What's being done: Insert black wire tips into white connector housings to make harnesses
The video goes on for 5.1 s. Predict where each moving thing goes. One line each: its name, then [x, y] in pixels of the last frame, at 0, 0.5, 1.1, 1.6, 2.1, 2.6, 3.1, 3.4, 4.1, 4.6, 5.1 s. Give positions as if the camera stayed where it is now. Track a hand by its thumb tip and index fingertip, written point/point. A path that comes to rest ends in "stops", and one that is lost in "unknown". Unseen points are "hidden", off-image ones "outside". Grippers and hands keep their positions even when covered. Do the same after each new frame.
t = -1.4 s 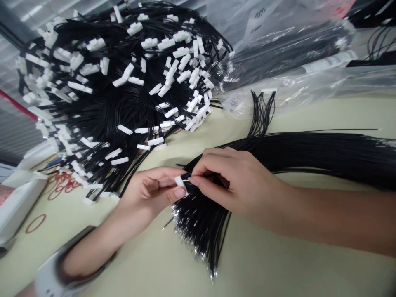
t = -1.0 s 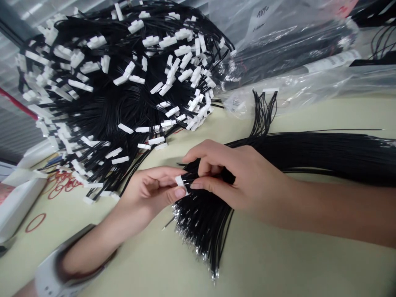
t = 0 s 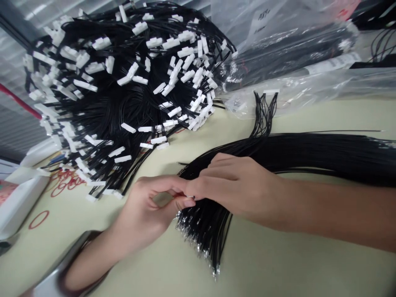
black wire harness with white connectors: [187, 196] [175, 170] [172, 172] [172, 173] [173, 173] [174, 174] [176, 175] [176, 175] [177, 176] [178, 177] [179, 179]
single black wire with metal tip: hidden hidden [194, 194] [196, 170] [195, 172] [192, 176] [197, 174] [196, 175] [196, 176] [196, 177] [197, 182]
left hand: [198, 199]/[212, 191] [182, 174]/[185, 166] [181, 174]/[184, 170] [181, 178]/[183, 169] [179, 177]/[184, 168] [181, 180]/[185, 171] [184, 179]/[188, 171] [184, 179]/[189, 170] [181, 181]/[189, 170] [182, 181]/[188, 171] [184, 183]/[189, 170]
right hand: [207, 189]/[189, 199] [225, 193]/[205, 194] [203, 189]/[209, 199] [207, 169]/[215, 178] [206, 171]/[211, 176] [202, 178]/[204, 181] [205, 176]/[211, 183] [205, 176]/[210, 182] [205, 175]/[208, 182] [206, 177]/[208, 183] [208, 181]/[208, 186]

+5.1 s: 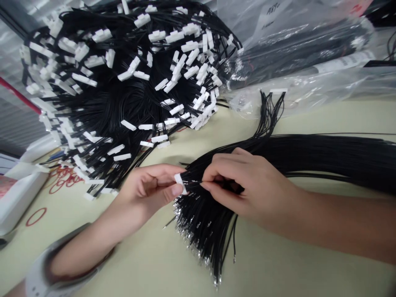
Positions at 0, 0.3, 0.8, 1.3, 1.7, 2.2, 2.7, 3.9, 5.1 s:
left hand: [185, 184]/[191, 171] [185, 187]/[191, 177] [184, 195]/[195, 179] [189, 196]/[201, 182] [189, 193]/[200, 180] [192, 195]/[203, 178] [192, 195]/[205, 177] [189, 197]/[201, 178] [188, 188]/[195, 177]
right hand: [211, 183]/[211, 189] [211, 185]/[212, 192] [210, 187]/[213, 194] [206, 183]/[210, 190] [206, 184]/[205, 185] [214, 189]/[199, 177] [214, 188]/[201, 176] [215, 190]/[201, 172] [214, 182]/[209, 185]

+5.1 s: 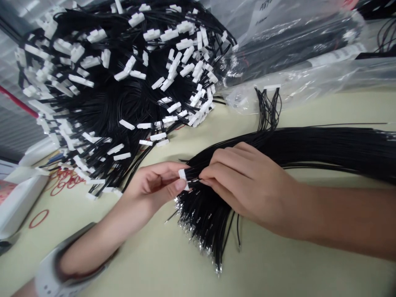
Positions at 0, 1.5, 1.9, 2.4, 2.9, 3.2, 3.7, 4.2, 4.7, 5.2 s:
black wire harness with white connectors: [183, 176] [187, 190] [185, 176] [178, 172] [178, 171] [178, 171] [178, 170] [178, 171] [180, 175] [187, 184]
single black wire with metal tip: [197, 180] [197, 193] [195, 188] hidden hidden hidden hidden hidden hidden hidden
single black wire with metal tip: hidden hidden hidden hidden [204, 216] [200, 188] [204, 169] [209, 171] [205, 177] [200, 185]
left hand: [188, 182]/[194, 171] [193, 199]/[199, 185] [190, 183]/[196, 169] [185, 177]/[192, 166] [184, 178]/[191, 167] [184, 178]/[192, 165] [184, 175]/[188, 166] [183, 176]/[188, 165] [187, 181]/[193, 168] [193, 192]/[198, 177]
right hand: [213, 176]/[208, 179] [212, 191]/[206, 194] [210, 188]/[207, 192] [228, 202]/[226, 211] [212, 206]/[217, 215] [207, 188]/[216, 195] [215, 168]/[225, 177] [216, 171]/[223, 181] [212, 176]/[215, 186] [208, 183]/[212, 193]

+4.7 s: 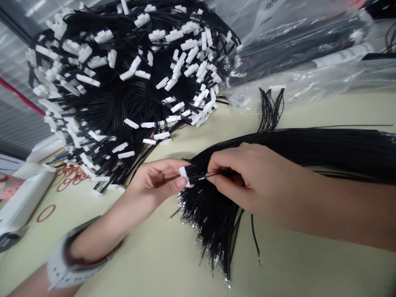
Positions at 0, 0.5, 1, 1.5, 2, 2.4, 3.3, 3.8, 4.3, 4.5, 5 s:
black wire harness with white connectors: [184, 173] [190, 182] [182, 166] [181, 168] [182, 170] [182, 169] [186, 172] [192, 178] [187, 171] [184, 167] [184, 168]
single black wire with metal tip: [208, 176] [203, 183] [200, 167] [201, 183] [202, 188] [200, 182] [201, 182] [201, 191] [201, 182] [199, 176] [203, 177]
left hand: [190, 179]/[196, 167] [196, 190]/[201, 175] [189, 172]/[192, 164] [187, 175]/[193, 164] [186, 176]/[192, 163] [187, 174]/[192, 163] [188, 178]/[195, 167] [194, 192]/[201, 174] [191, 176]/[197, 165] [188, 173]/[193, 160] [189, 174]/[192, 163]
right hand: [215, 175]/[218, 184] [211, 181]/[214, 191] [210, 165]/[206, 172] [234, 188]/[218, 193] [226, 184]/[215, 194] [211, 175]/[208, 180] [213, 180]/[204, 174] [212, 186]/[203, 187] [214, 176]/[207, 181] [218, 173]/[210, 178] [217, 178]/[214, 181]

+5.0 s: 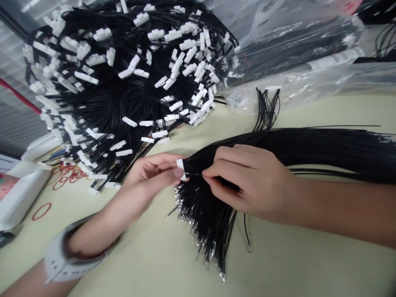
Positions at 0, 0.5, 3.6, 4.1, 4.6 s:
black wire harness with white connectors: [181, 166] [185, 172] outside hidden hidden
single black wire with metal tip: [199, 174] [199, 183] hidden hidden hidden
left hand: [186, 172]/[189, 160] [189, 181]/[194, 168] [284, 165]/[265, 122] unknown
right hand: [213, 175]/[210, 179] [212, 178]/[209, 183] outside outside outside

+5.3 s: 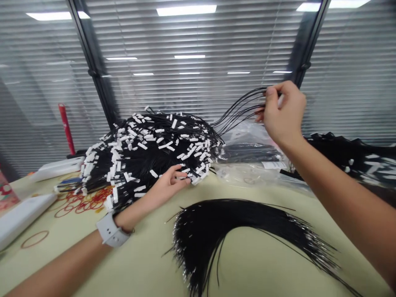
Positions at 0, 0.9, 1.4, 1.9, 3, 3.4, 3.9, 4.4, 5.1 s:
black wire harness with white connectors: [232, 114] [203, 200] [202, 202] [201, 201] [189, 204] [190, 205] [188, 207] [188, 207] [185, 211]
single black wire with metal tip: hidden hidden hidden [191, 228] [196, 209] [196, 206] [197, 208] [197, 213] [196, 219]
left hand: [190, 177]/[185, 166] [189, 191]/[188, 199] [186, 197]/[188, 198] [189, 201]/[193, 198] [183, 210]/[187, 204] [184, 210]/[187, 203] [184, 212]/[188, 205] [185, 213]/[188, 205] [180, 214]/[187, 212]
right hand: [269, 89]/[262, 95] [229, 189]/[225, 185] [208, 248]/[204, 258] [193, 228]/[198, 236] [198, 210]/[201, 215] [200, 208]/[203, 215] [202, 212]/[205, 219] [202, 215]/[204, 221] [202, 221]/[200, 225]

